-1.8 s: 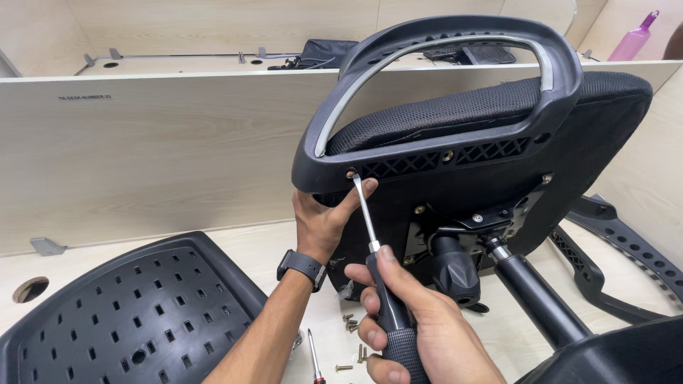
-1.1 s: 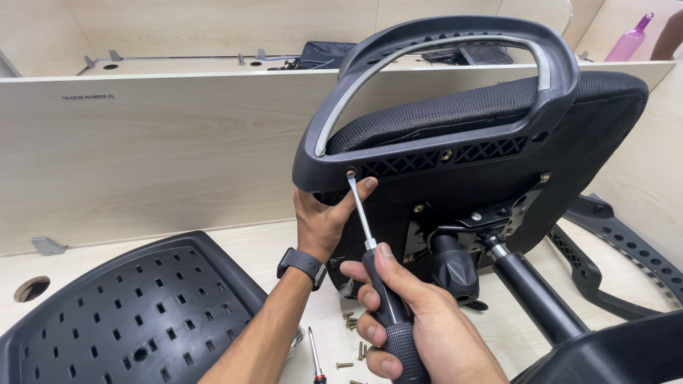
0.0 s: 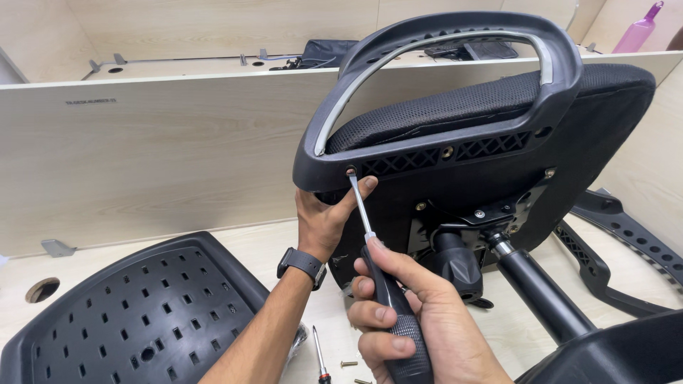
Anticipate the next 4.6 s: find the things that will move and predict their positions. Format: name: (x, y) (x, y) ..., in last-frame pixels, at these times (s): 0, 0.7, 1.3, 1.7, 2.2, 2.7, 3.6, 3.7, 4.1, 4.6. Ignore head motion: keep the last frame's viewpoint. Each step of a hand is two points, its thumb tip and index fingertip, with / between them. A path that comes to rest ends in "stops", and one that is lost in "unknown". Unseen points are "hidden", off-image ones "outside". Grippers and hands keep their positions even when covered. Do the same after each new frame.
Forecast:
left hand: (374, 185)/(347, 170) (376, 185)/(349, 173) (373, 186)/(346, 172) (373, 184)/(347, 172) (372, 187)/(347, 172) (372, 187)/(342, 169) (375, 186)/(348, 170) (376, 188)/(356, 181) stops
right hand: (378, 235)/(361, 265) (391, 245)/(369, 270) (385, 239)/(363, 262) (400, 238)/(374, 251) (391, 231)/(346, 253) (385, 251)/(365, 273) (396, 241)/(355, 267) (392, 244)/(353, 264) (398, 243)/(354, 261) (387, 248)/(354, 276)

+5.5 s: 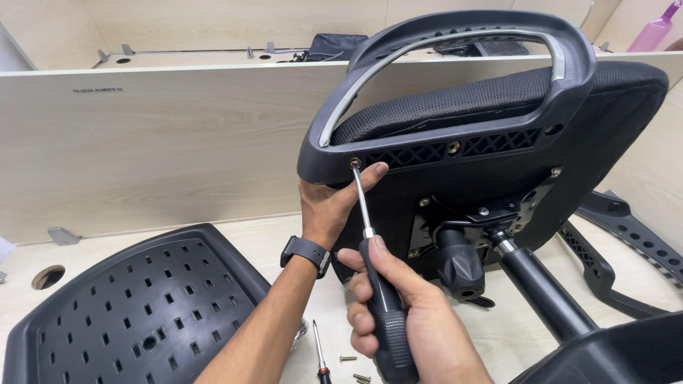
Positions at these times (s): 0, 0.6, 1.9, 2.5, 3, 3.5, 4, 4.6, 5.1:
large black-handled flathead screwdriver: (377, 266) (381, 264) (380, 267) (376, 265) (382, 265) (384, 264) (381, 263) (381, 263) (453, 293)
left hand: (384, 171)/(363, 173) (386, 172)/(362, 175) (385, 173)/(360, 172) (384, 170)/(360, 172) (387, 174)/(360, 175) (386, 172)/(360, 169) (384, 173)/(359, 176) (382, 172)/(357, 174) (336, 242)/(305, 220)
right hand: (386, 247)/(352, 266) (390, 241)/(357, 256) (388, 237)/(350, 263) (387, 241)/(338, 265) (393, 237)/(348, 264) (397, 235)/(351, 256) (389, 239)/(351, 267) (397, 233)/(362, 252) (456, 276)/(427, 310)

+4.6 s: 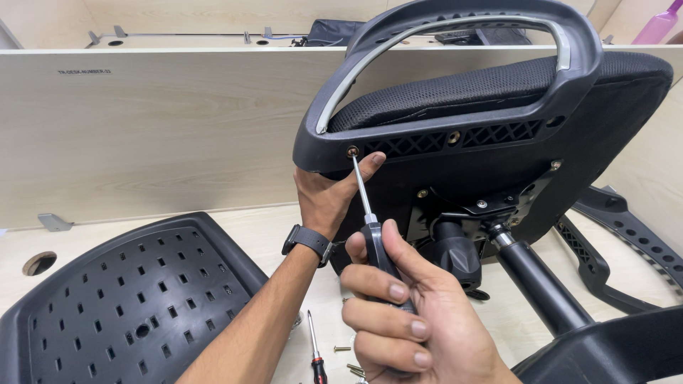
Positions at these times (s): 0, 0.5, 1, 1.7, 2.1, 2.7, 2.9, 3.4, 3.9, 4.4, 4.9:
large black-handled flathead screwdriver: (379, 254) (451, 286) (527, 277) (513, 281) (520, 268) (615, 209) outside outside (624, 110) (611, 104) (630, 110)
brass bolt: hidden hidden hidden hidden hidden (489, 186) (520, 154) (567, 109) (547, 113) (539, 114) (548, 111)
left hand: (382, 161)/(356, 164) (334, 233)/(302, 210) (359, 315)/(354, 304) (346, 317)/(340, 318) (343, 309)/(339, 303) (500, 206)/(490, 199) (538, 175)/(524, 168) (579, 131)/(566, 120) (555, 131)/(544, 125) (554, 132)/(541, 126) (553, 129)/(546, 120)
right hand: (395, 223)/(359, 243) (456, 268)/(425, 302) (506, 297)/(501, 289) (496, 297)/(495, 282) (500, 286)/(499, 272) (596, 265)/(615, 240) (624, 206)/(650, 189) (620, 161)/(653, 166) (566, 132)/(593, 139) (555, 123)/(577, 132) (566, 127)/(594, 134)

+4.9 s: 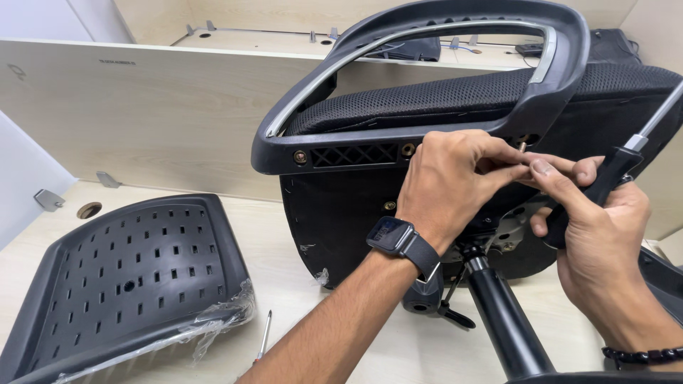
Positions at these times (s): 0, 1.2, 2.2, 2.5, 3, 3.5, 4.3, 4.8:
large black-handled flathead screwdriver: (625, 159) (638, 151) (645, 156) (626, 148) (619, 134) (620, 135) (622, 126) (637, 131)
brass bolt: (523, 147) (530, 146) (535, 146) (528, 143) (528, 142) (529, 142) (531, 132) (534, 133)
left hand: (521, 169)/(516, 157) (523, 158)/(462, 102) (529, 170)/(467, 105) (533, 168)/(465, 107) (528, 155)/(461, 101) (511, 163)/(465, 99) (515, 154)/(460, 111) (493, 166)/(468, 96)
right hand: (545, 168)/(577, 181) (538, 151)/(580, 167) (546, 146)/(584, 165) (538, 143)/(577, 169) (546, 147)/(580, 157) (542, 145)/(576, 157) (544, 134)/(579, 155) (545, 133)/(578, 155)

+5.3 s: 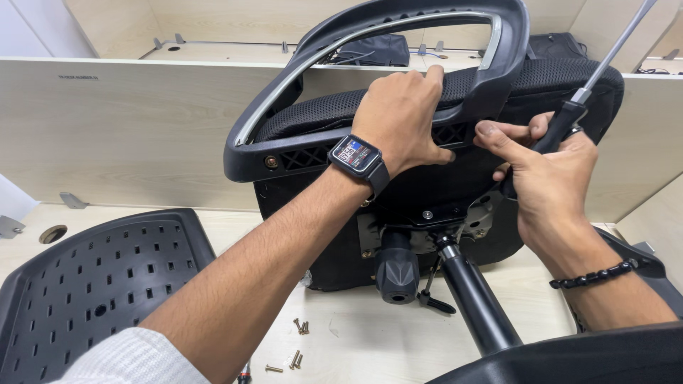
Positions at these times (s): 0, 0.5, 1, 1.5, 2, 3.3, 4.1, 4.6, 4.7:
large black-handled flathead screwdriver: (571, 112) (562, 106) (545, 98) (564, 104) (549, 136) (560, 104) (554, 93) (601, 197) (583, 222)
left hand: (453, 158)/(421, 100) (471, 156)/(420, 101) (444, 158)/(417, 105) (446, 160)/(416, 106) (449, 158)/(419, 106) (449, 158)/(419, 103) (451, 156)/(420, 103) (476, 155)/(410, 108) (477, 152)/(411, 106)
right hand: (487, 126)/(525, 131) (486, 128)/(522, 133) (481, 117)/(506, 132) (483, 126)/(521, 136) (496, 120)/(492, 127) (487, 116)/(510, 127) (499, 109)/(510, 118) (595, 189)/(545, 222) (592, 217)/(554, 240)

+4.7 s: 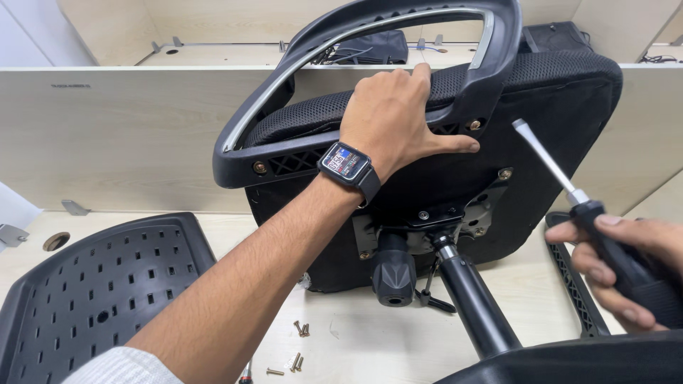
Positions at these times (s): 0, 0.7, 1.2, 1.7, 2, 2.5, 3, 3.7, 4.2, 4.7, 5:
large black-handled flathead screwdriver: (592, 220) (554, 221) (557, 218) (551, 215) (553, 212) (554, 204) (553, 209) (576, 199) (559, 209) (556, 202) (559, 209)
brass bolt: (475, 125) (474, 126) (475, 128) (475, 127) (477, 125) (476, 123) (478, 125) (499, 122) (484, 125) stops
left hand: (479, 151)/(410, 106) (478, 150)/(411, 111) (481, 153)/(412, 110) (481, 151)/(413, 110) (480, 150)/(414, 110) (480, 149)/(414, 108) (481, 150)/(414, 109) (501, 147)/(475, 159) (506, 128)/(525, 142) (507, 123)/(525, 143) (512, 125)/(525, 144)
right hand: (602, 215)/(561, 239) (569, 219)/(539, 249) (573, 221)/(524, 238) (572, 212)/(522, 236) (564, 202)/(541, 215) (568, 198)/(561, 208) (574, 185)/(529, 234) (597, 172)/(540, 209) (564, 187)/(525, 225) (599, 201)/(535, 224) (555, 221)/(556, 231)

